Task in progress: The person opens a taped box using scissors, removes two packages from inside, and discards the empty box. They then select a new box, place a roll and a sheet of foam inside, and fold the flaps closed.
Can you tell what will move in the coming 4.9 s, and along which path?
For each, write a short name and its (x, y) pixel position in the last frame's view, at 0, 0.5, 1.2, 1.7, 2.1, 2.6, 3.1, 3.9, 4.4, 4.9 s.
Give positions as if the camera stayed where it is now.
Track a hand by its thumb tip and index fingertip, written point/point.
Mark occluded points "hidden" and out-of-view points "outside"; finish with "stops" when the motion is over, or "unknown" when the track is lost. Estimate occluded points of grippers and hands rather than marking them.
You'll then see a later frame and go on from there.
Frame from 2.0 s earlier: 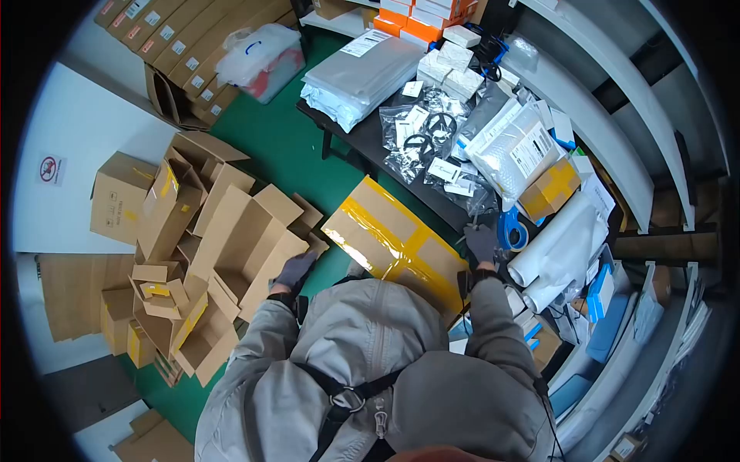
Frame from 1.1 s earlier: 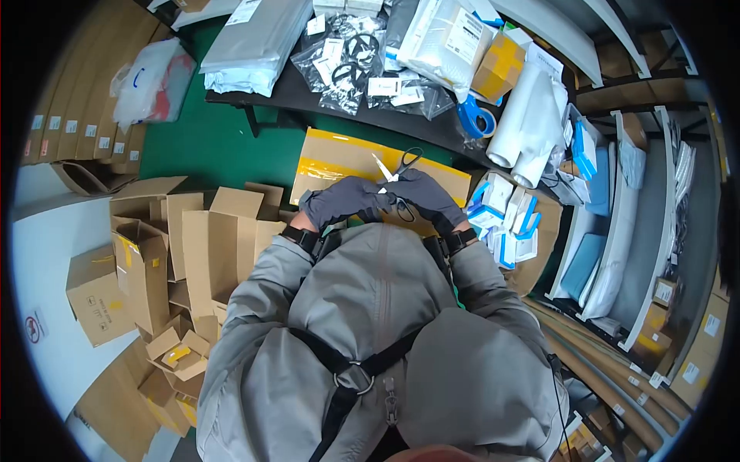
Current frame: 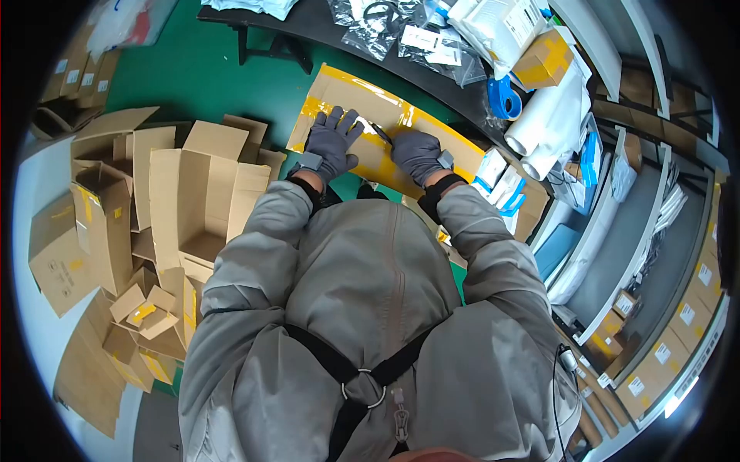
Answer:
black-handled scissors: (387, 139) (388, 142) (434, 170) (475, 199) (464, 212) (458, 213) (460, 212) (474, 216) (483, 171) (453, 146)
cardboard box with yellow tape: (385, 136) (385, 136) (385, 136) (397, 148) (402, 150) (400, 147) (405, 150) (402, 151) (403, 154) (391, 149)
left hand: (355, 158)/(358, 124) (356, 158)/(360, 123) (357, 161)/(362, 125) (398, 184)/(414, 154) (438, 191)/(434, 160) (449, 190)/(437, 167) (457, 196)/(449, 178) (422, 182)/(417, 160) (406, 180)/(407, 157) (391, 172)/(387, 153)
right hand: (394, 148)/(400, 145) (399, 144)/(402, 144) (451, 177)/(454, 178) (469, 202)/(470, 204) (467, 206)/(460, 212) (459, 202)/(454, 206) (459, 205)/(456, 206) (474, 209)/(467, 211) (482, 177)/(484, 174) (461, 154)/(463, 150)

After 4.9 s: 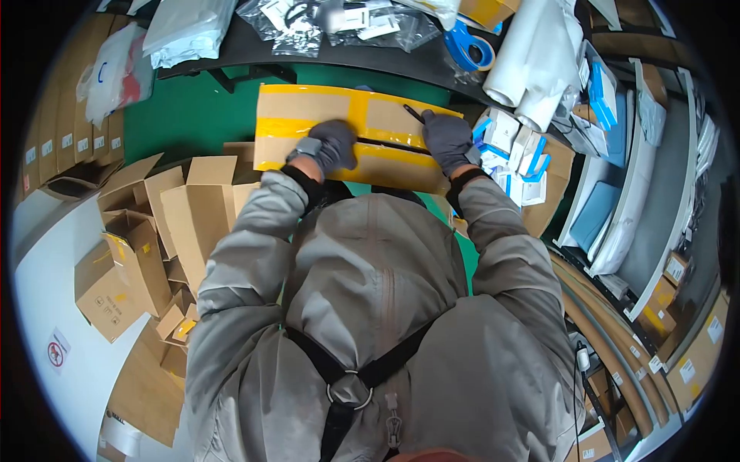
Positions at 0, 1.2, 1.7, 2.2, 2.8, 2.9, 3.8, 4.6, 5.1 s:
black-handled scissors: (420, 117) (306, 141) (302, 143) (292, 144) (282, 146) (282, 147) (279, 150) (343, 118) (344, 115)
cardboard box with yellow tape: (358, 139) (321, 154) (318, 155) (312, 156) (308, 161) (306, 162) (310, 161) (325, 153) (319, 153)
left hand: (352, 163)/(347, 144) (362, 151)/(354, 144) (361, 156)/(355, 151) (360, 157)/(354, 153) (356, 147)/(350, 139) (351, 144)/(345, 134) (346, 144)/(346, 139) (308, 158)/(304, 154) (275, 179)/(271, 160)
right hand: (430, 124)/(433, 119) (312, 144)/(321, 136) (308, 147)/(321, 136) (296, 148)/(306, 136) (287, 146)/(296, 138) (287, 146)/(295, 139) (284, 150)/(292, 139) (345, 128)/(356, 119) (347, 123)/(357, 116)

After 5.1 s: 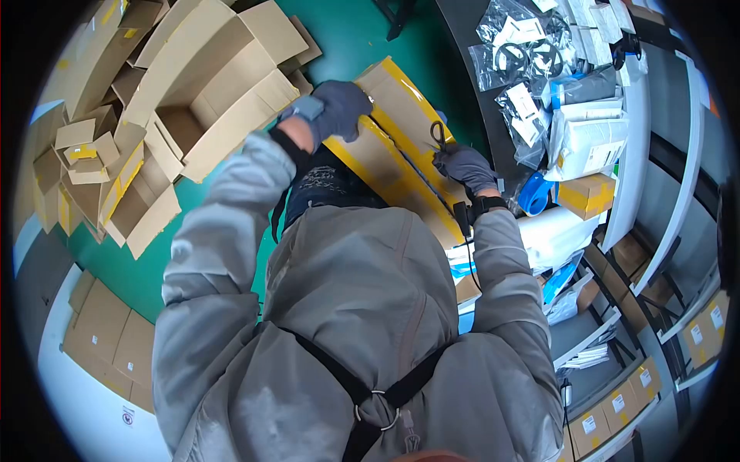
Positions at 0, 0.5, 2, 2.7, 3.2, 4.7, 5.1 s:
black-handled scissors: (442, 146) (447, 146) (457, 125) (368, 64) (371, 65) (405, 47) (511, 159)
cardboard box with yellow tape: (399, 150) (402, 148) (406, 143) (368, 114) (360, 116) (380, 120) (413, 138)
left hand: (352, 131)/(364, 110) (352, 142)/(340, 121) (379, 85)/(379, 87) (371, 81)/(380, 89) (371, 88)/(380, 94) (387, 72)/(388, 83) (404, 79)/(391, 93)
right hand: (440, 156)/(445, 156) (442, 155)/(448, 158) (454, 129)/(450, 135) (378, 61)/(383, 55) (380, 59)/(381, 57) (399, 58)/(397, 65) (505, 161)/(496, 158)

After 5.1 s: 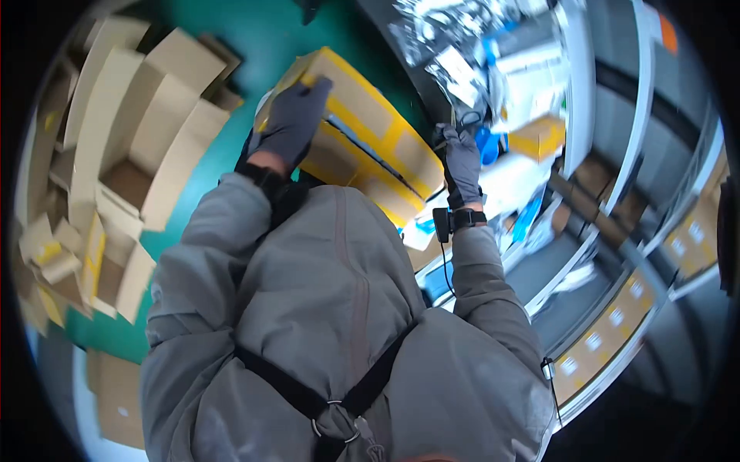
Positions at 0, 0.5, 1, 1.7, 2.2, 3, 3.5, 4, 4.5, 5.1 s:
black-handled scissors: (454, 129) (427, 219) (423, 210) (425, 207) (422, 205) (424, 204) (418, 224) (455, 210) (478, 147) (467, 136)
cardboard box with yellow tape: (353, 139) (381, 161) (390, 168) (408, 175) (409, 174) (419, 179) (396, 161) (386, 166) (389, 175) (383, 169)
left hand: (329, 83)/(320, 99) (414, 171)/(412, 161) (429, 188)/(425, 193) (434, 188)/(429, 190) (436, 185)/(431, 187) (466, 177)/(463, 183) (395, 188)/(381, 174) (382, 214)/(370, 197) (375, 222)/(367, 201) (367, 232)/(358, 205)
right hand: (448, 133)/(439, 131) (426, 217)/(419, 213) (427, 215)/(418, 214) (430, 217)/(419, 217) (422, 216)/(415, 214) (426, 215)/(419, 214) (421, 237)/(417, 233) (455, 211)/(449, 206) (474, 153)/(474, 149) (438, 220)/(442, 208)

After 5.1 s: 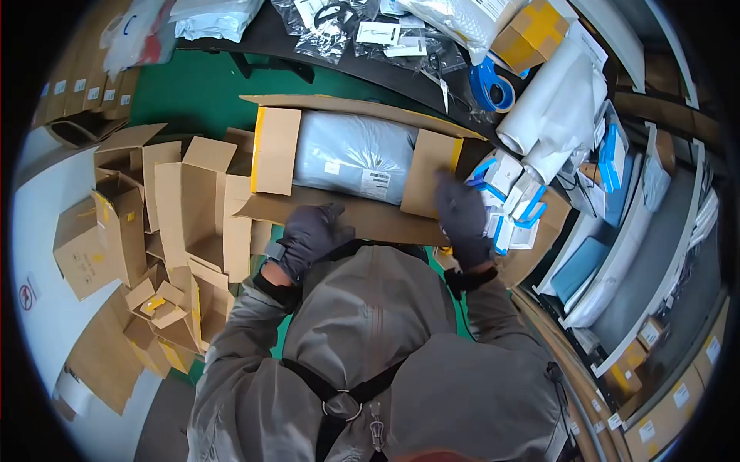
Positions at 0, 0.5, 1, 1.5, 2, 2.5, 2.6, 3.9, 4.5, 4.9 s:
cardboard box with yellow tape: (355, 164) (336, 162) (329, 169) (343, 175) (330, 188) (335, 171) (340, 165) (361, 166) stops
light blue mailer package: (354, 157) (354, 157) (354, 157) (354, 157) (354, 157) (354, 157) (354, 157) (353, 169) (375, 173) (330, 130)
left hand: (351, 232)/(339, 208) (322, 243)/(323, 210) (295, 220)/(286, 187) (294, 205)/(295, 174) (263, 218)/(237, 194) (274, 213)/(242, 194) (284, 212)/(251, 195) (274, 190)/(269, 181) (251, 156)/(277, 143) (205, 155)/(224, 140)
right hand: (440, 192)/(441, 175) (376, 234)/(375, 213) (378, 239)/(382, 215) (388, 227)/(403, 209) (440, 216)/(450, 217) (403, 176)/(417, 164) (405, 168)/(419, 164) (386, 240)/(423, 251) (502, 233)/(519, 201) (454, 167)/(445, 149)

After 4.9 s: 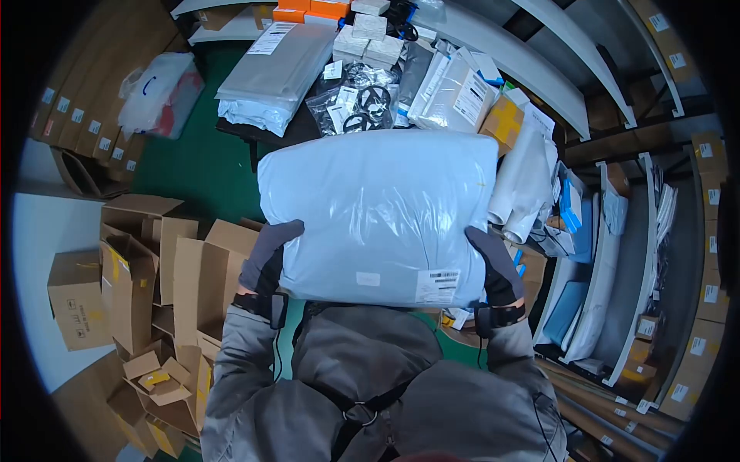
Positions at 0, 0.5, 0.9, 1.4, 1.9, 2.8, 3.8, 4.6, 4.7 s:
cardboard box with yellow tape: (388, 248) (388, 248) (388, 248) (388, 248) (388, 248) (376, 247) (331, 235) (355, 220) (365, 230)
light blue mailer package: (379, 217) (374, 108) (366, 118) (366, 117) (360, 124) stops
cream package in clear plastic: hidden (372, 242) (372, 242) (372, 242) (372, 242) (361, 241) (449, 229) (360, 93) (360, 93)
left hand: (295, 225)/(304, 217) (310, 133)/(332, 127) (336, 139)/(349, 139) (354, 175)/(345, 172) (351, 228)/(346, 207) (345, 289)/(344, 265) (365, 218)/(399, 232) (307, 234)/(283, 210) (313, 250)/(290, 226)
right hand: (473, 232)/(462, 223) (495, 138)/(501, 128) (485, 219)/(477, 210) (429, 253)/(431, 249) (410, 266)/(416, 270) (388, 250)/(387, 248) (493, 293)/(520, 261) (436, 218)/(443, 210) (451, 240)/(466, 232)

